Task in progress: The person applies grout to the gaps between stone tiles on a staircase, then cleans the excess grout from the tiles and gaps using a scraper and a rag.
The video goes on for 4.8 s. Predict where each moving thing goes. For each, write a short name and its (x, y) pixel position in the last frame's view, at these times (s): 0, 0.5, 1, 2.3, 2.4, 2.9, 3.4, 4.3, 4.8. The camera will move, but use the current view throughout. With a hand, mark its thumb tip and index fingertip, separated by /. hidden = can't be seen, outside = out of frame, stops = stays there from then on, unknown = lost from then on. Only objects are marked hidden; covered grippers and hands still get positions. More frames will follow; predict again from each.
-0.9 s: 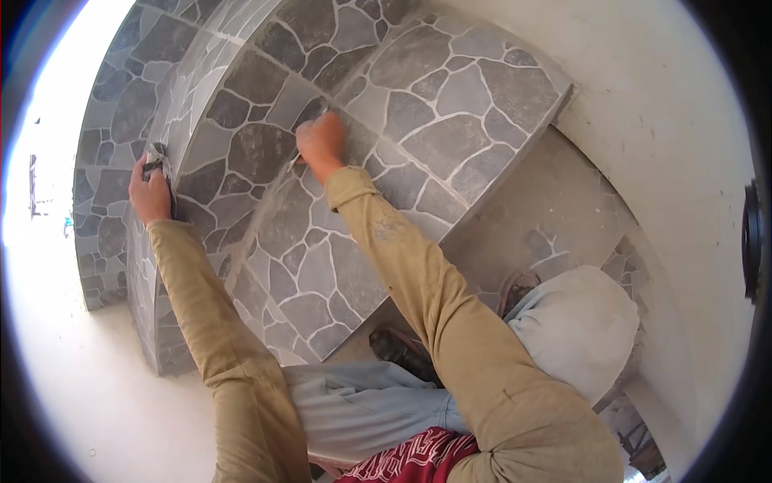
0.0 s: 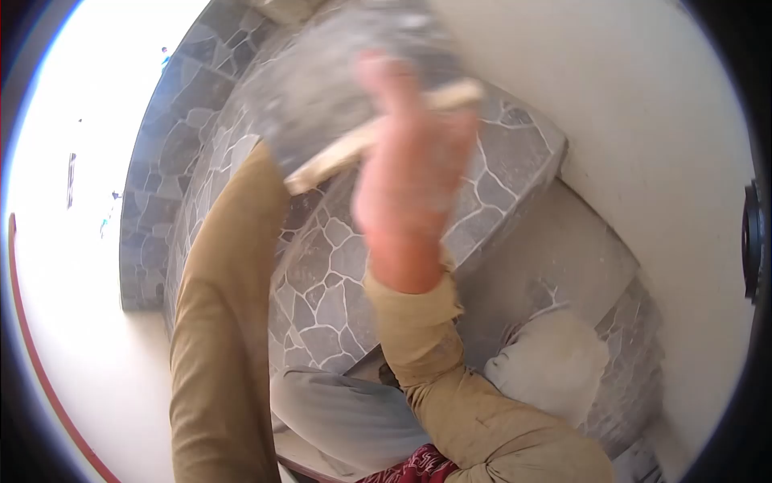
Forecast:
gray and white rag: (317, 103) (402, 58) (261, 306) (421, 142) (457, 141) (270, 426) (299, 240) (203, 297) (207, 281)
metal scraper with wooden handle: (350, 97) (527, 48) (463, 49) hidden hidden hidden (99, 239) (59, 155) (90, 127)
left hand: (337, 78)/(345, 62) (414, 77)/(421, 66) (262, 313)/(273, 293) (415, 170)/(424, 136) (497, 180)/(508, 154) (266, 435)/(263, 418) (340, 250)/(335, 228) (214, 302)/(209, 292) (228, 302)/(229, 287)
right hand: (365, 62)/(367, 80) (585, 56)/(581, 53) (504, 56)/(486, 47) unknown

